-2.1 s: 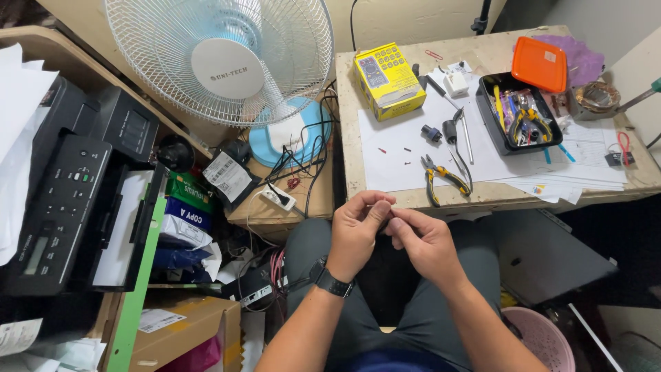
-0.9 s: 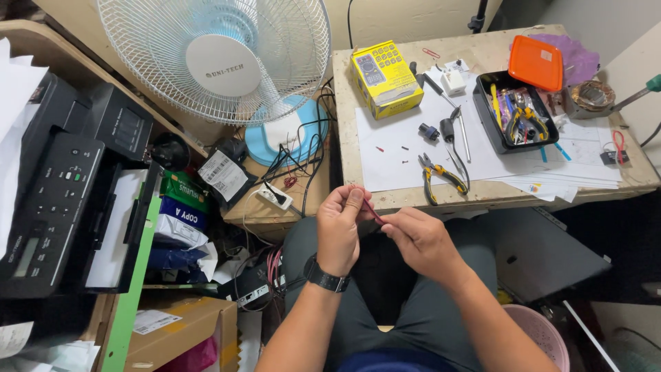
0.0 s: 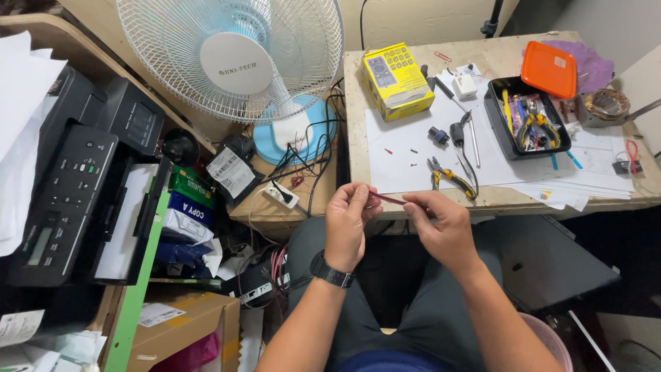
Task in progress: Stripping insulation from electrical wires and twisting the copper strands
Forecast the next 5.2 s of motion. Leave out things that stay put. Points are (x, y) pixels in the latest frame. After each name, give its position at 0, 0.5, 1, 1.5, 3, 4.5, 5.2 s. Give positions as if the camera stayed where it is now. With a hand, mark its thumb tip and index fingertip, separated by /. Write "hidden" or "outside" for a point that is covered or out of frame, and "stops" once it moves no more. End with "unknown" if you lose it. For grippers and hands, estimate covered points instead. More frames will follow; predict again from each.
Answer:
short red wire: (386, 198) (381, 193) (380, 193) (388, 181) (398, 177) (384, 191) (384, 194)
short black wire: (386, 196) (381, 191) (380, 191) (388, 179) (390, 185) (385, 189) hidden
left hand: (363, 187)/(365, 188) (381, 192)/(382, 188) (380, 189)/(382, 186) (378, 182)/(371, 175) (360, 189)/(362, 177) (377, 183)/(379, 178) (379, 184)/(381, 180)
right hand: (408, 203)/(402, 198) (402, 204)/(398, 201) (402, 208)/(397, 206) (409, 185)/(407, 184) (410, 187)/(413, 176) (396, 200)/(394, 198) (394, 203)/(390, 201)

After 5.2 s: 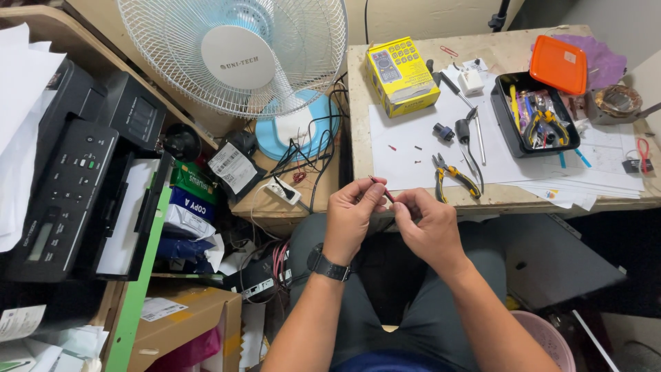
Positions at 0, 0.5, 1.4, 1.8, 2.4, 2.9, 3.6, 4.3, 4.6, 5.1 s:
left hand: (383, 184)/(385, 179) (386, 191)/(380, 180) (388, 193)/(385, 192) (384, 192)/(383, 192) (397, 201)/(399, 192) (395, 201)/(396, 189) (383, 190)/(383, 181) (394, 200)/(389, 189) (381, 186)/(378, 180) (397, 190)/(393, 183)
right hand: (398, 204)/(394, 201) (398, 204)/(392, 204) (404, 198)/(397, 211) (406, 195)/(402, 227) (405, 198)/(398, 224) (402, 199)/(393, 221) (399, 203)/(392, 199) (400, 210)/(394, 208) (400, 204)/(394, 198) (403, 199)/(393, 199)

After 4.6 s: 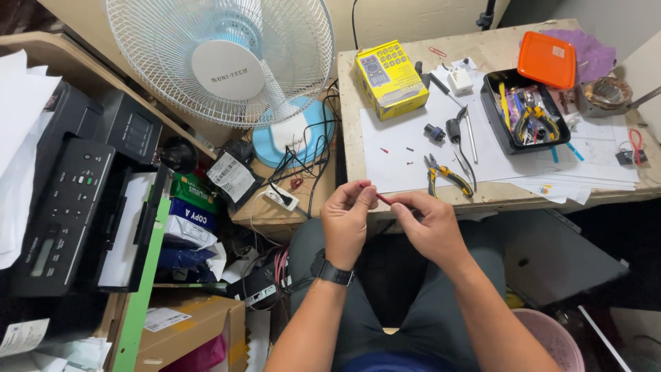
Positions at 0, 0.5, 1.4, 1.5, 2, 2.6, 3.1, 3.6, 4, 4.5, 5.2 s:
short red wire: (381, 198) (385, 191) (392, 195) (393, 195) (384, 195) (389, 192) (378, 190) (388, 193) (403, 191) (393, 192) (389, 188)
left hand: (373, 187)/(370, 182) (388, 191)/(384, 184) (391, 193)/(385, 190) (395, 193)/(390, 191) (374, 188)/(370, 186) (380, 187)/(375, 184) (357, 180)/(354, 177) (376, 182)/(373, 178) (392, 187)/(387, 183) (380, 182)/(376, 180) (374, 178)/(370, 178)
right hand: (392, 204)/(386, 199) (395, 199)/(386, 199) (401, 197)/(394, 194) (402, 197)/(396, 194) (400, 199)/(395, 201) (405, 195)/(402, 195) (410, 197)/(406, 186) (400, 201)/(397, 196) (419, 194)/(418, 194) (411, 199)/(404, 200) (409, 190)/(405, 189)

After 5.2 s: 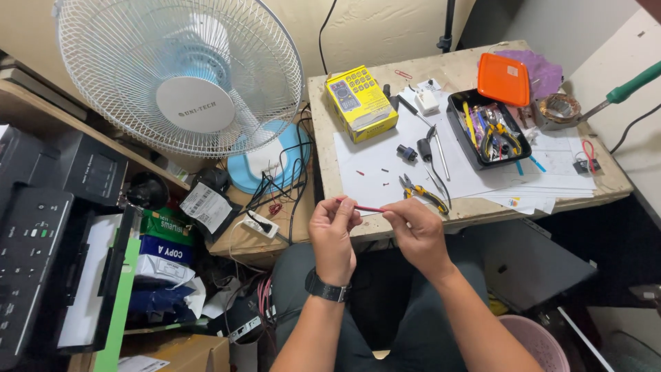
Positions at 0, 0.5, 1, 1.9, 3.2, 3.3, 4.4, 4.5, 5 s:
short red wire: (366, 209) (370, 207) (367, 204) (354, 207) (351, 205) (352, 205) (357, 186) stops
short black wire: hidden hidden hidden (354, 205) (351, 203) (352, 203) (341, 208) (349, 210) (368, 222)
left hand: (350, 200)/(346, 200) (360, 202)/(356, 201) (360, 200)/(351, 192) (368, 208)/(365, 200) (363, 209)/(360, 201) (365, 209)/(362, 201) (347, 206)/(345, 203) (356, 208)/(353, 206) (369, 226)/(372, 218)
right hand: (385, 211)/(381, 210) (386, 207)/(385, 206) (390, 207)/(387, 206) (380, 213)/(377, 211) (371, 217)/(371, 216) (371, 213)/(371, 215) (367, 221)/(366, 213) (373, 219)/(372, 215) (375, 220)/(371, 222)

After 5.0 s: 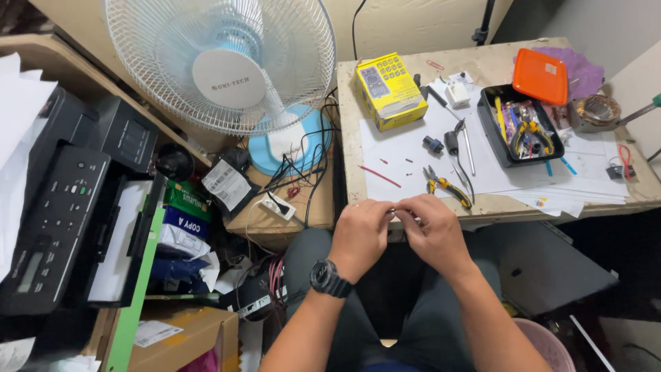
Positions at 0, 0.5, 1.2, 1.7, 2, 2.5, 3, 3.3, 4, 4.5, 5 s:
yellow and black cutting pliers: (438, 183) (437, 183) (410, 213) stops
right hand: (399, 210)/(395, 211) (427, 197)/(440, 173) (401, 221)/(397, 202) stops

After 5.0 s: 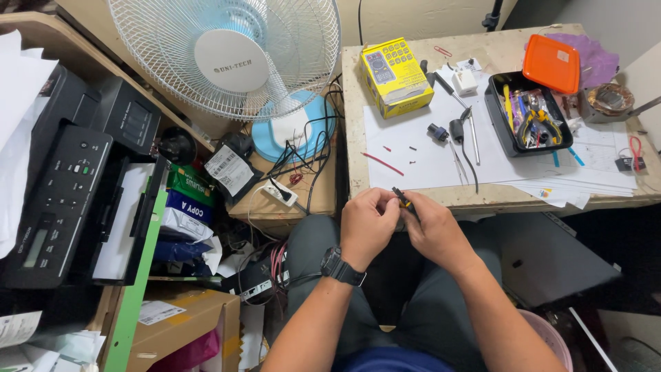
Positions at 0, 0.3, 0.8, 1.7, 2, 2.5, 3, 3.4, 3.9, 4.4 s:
short red wire: (384, 163) (384, 163) (384, 163) (384, 163) (380, 161) (382, 183) (385, 210) (387, 199) stops
short black wire: hidden hidden hidden hidden (353, 147) (367, 177) (383, 211) (387, 194) (398, 191) (393, 195)
yellow and black cutting pliers: (406, 203) (406, 203) (403, 202) (444, 169) (403, 168) (408, 182) (403, 186) (430, 176) stops
left hand: (395, 201)/(397, 200) (395, 201)/(397, 199) (391, 199)/(396, 204) (372, 168)/(378, 163) (353, 154)/(357, 148) (345, 160)/(350, 153) (396, 200)/(400, 197) (394, 184)/(395, 183) (406, 190)/(404, 187) (401, 196)/(400, 193)
right hand: (402, 211)/(398, 195) (400, 212)/(396, 198) (407, 208)/(402, 192) (433, 181)/(437, 161) (401, 176)/(401, 164) (413, 187)/(405, 177) (409, 195)/(402, 183) (408, 182)/(416, 169) (405, 180)/(417, 168) (407, 182)/(411, 165)

